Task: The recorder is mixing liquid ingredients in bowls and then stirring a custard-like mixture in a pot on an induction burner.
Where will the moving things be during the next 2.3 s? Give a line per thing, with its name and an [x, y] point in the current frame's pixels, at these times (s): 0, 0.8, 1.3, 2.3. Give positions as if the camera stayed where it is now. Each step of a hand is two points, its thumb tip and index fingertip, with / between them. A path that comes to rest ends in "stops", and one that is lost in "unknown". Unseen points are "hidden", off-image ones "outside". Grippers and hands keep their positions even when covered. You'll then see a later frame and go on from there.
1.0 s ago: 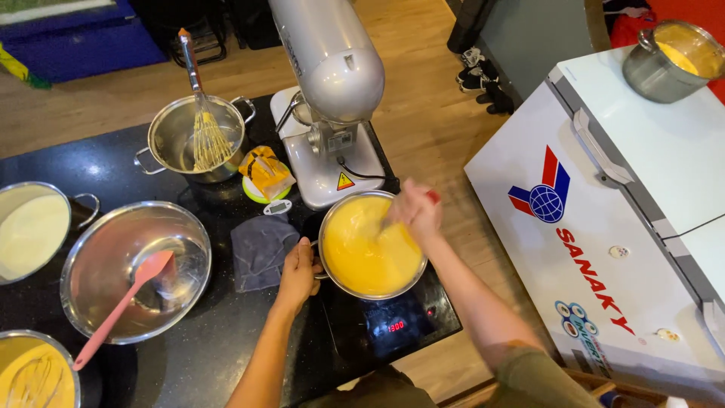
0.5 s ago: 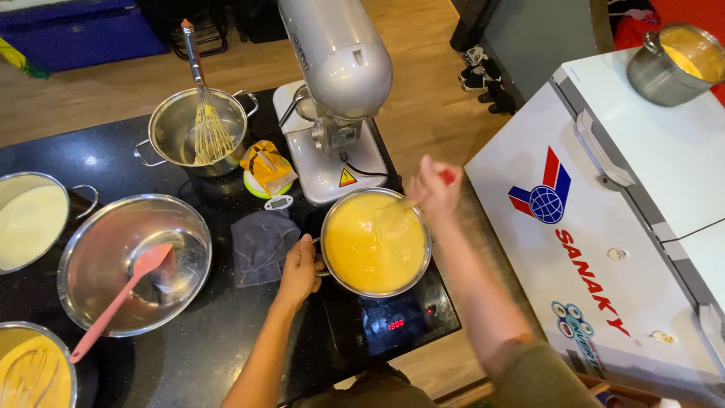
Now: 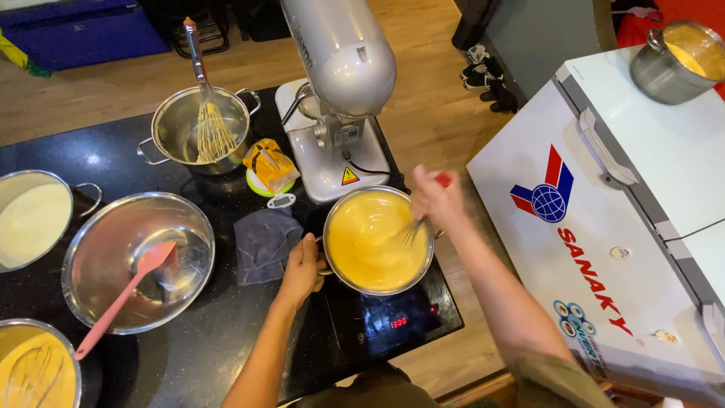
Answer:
red-handled whisk: [419, 218] [404, 228] [410, 204] [407, 222]
right hand: [411, 172]/[430, 201] [422, 177]/[428, 210] [427, 163]/[435, 197] [407, 173]/[424, 200]

